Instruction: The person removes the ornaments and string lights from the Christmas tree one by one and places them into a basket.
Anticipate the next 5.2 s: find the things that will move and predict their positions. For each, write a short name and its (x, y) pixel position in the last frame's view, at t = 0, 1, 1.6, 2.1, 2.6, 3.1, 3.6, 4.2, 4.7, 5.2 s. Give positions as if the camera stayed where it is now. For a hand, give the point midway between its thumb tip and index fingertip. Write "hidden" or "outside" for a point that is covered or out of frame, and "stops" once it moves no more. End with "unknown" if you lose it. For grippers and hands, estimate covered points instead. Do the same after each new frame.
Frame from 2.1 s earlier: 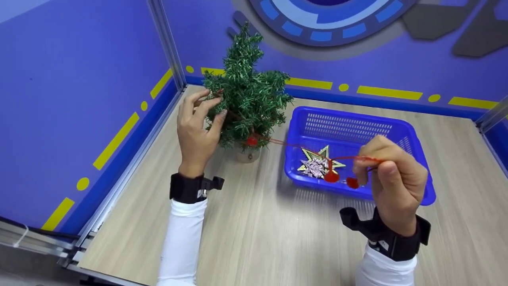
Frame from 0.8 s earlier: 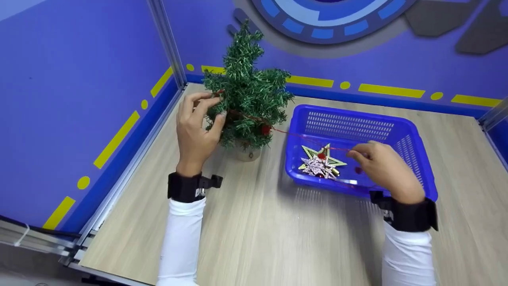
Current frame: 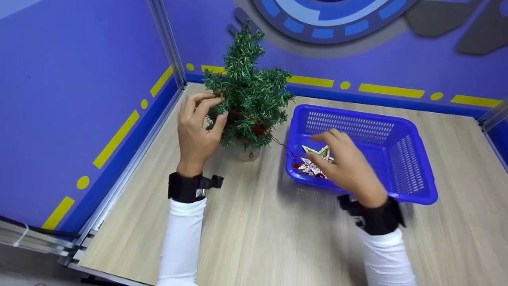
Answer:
red string lights: (276, 141) (276, 130) (259, 157) (259, 166) (275, 160) (263, 173) (272, 165) (283, 127) (278, 135) (273, 141)
left hand: (228, 109) (220, 110) (221, 105) (226, 107) (234, 109) (223, 106) (213, 129) (220, 150) (224, 150) (207, 130)
right hand: (309, 151) (286, 137) (266, 164) (266, 171) (284, 163) (272, 182) (284, 175) (325, 148) (319, 162) (300, 167)

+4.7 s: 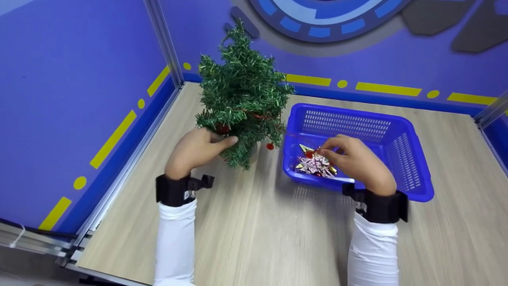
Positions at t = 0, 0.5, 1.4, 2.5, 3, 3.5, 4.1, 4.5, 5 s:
red string lights: (278, 132) (273, 138) (266, 136) (263, 138) (259, 148) (268, 141) (281, 111) (279, 99) (270, 101)
left hand: (227, 151) (207, 131) (215, 128) (222, 134) (227, 132) stops
right hand: (320, 156) (301, 163) (269, 147) (271, 154) (264, 164) (272, 150) (286, 121) (289, 100) (275, 104)

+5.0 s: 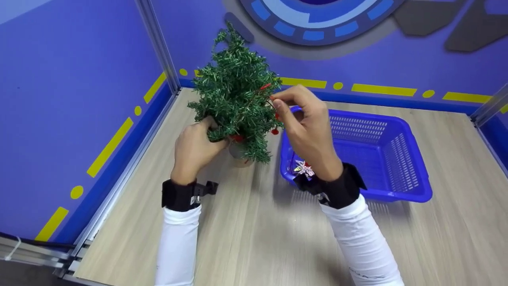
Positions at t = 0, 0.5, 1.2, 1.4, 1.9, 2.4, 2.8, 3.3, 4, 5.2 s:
red string lights: (270, 102) (266, 116) (278, 122) (278, 122) (280, 122) (276, 123) (272, 125) (273, 127) (267, 146) (250, 182)
left hand: (226, 139) (225, 139) (230, 137) (232, 138) (203, 118) (204, 114) (203, 115) (206, 119) stops
right hand: (276, 104) (274, 124) (294, 137) (294, 138) (295, 139) (293, 143) (289, 149) (288, 152) (306, 184) (287, 215)

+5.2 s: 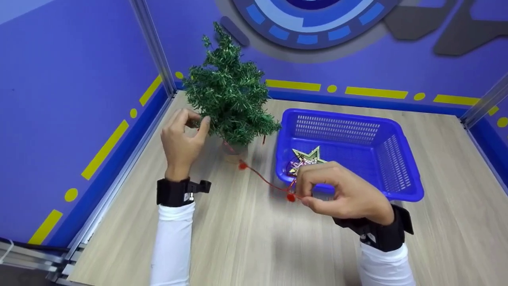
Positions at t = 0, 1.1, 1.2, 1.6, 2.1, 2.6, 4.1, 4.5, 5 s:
red string lights: (264, 180) (271, 146) (271, 146) (267, 143) (260, 139) (249, 149) (237, 174) (231, 182) (224, 191)
left hand: (206, 123) (198, 123) (200, 124) (201, 131) (203, 133) (203, 135) (204, 137) stops
right hand: (305, 205) (330, 171) (327, 172) (309, 156) (269, 143) (266, 155) (249, 190) (241, 199) (236, 209)

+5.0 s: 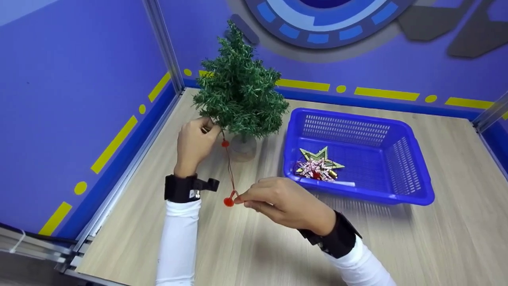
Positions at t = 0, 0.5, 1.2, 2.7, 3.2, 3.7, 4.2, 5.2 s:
small green Christmas tree: (239, 92) (239, 92) (238, 91) (232, 87) (231, 87) (229, 84) stops
red string lights: (233, 188) (241, 182) (255, 167) (268, 146) (270, 143) (277, 133) (276, 135) (269, 143)
left hand: (218, 134) (214, 126) (213, 121) (204, 111) (207, 116) (214, 118) (222, 119) (221, 119)
right hand: (246, 207) (256, 198) (274, 184) (301, 168) (306, 165) (333, 154) (337, 162) (307, 157)

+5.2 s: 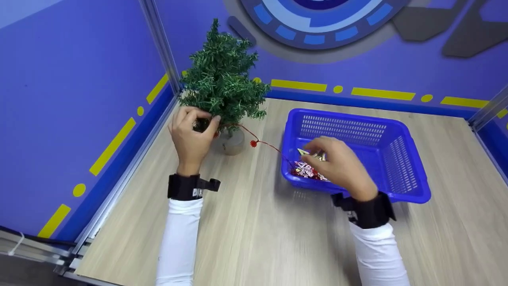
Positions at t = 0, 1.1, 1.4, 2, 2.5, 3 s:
red string lights: (266, 144) (263, 145) (262, 150) (258, 161) stops
left hand: (218, 121) (205, 129) (208, 133) (208, 125) (217, 126) (204, 111)
right hand: (304, 158) (280, 153) (279, 159) (276, 169) stops

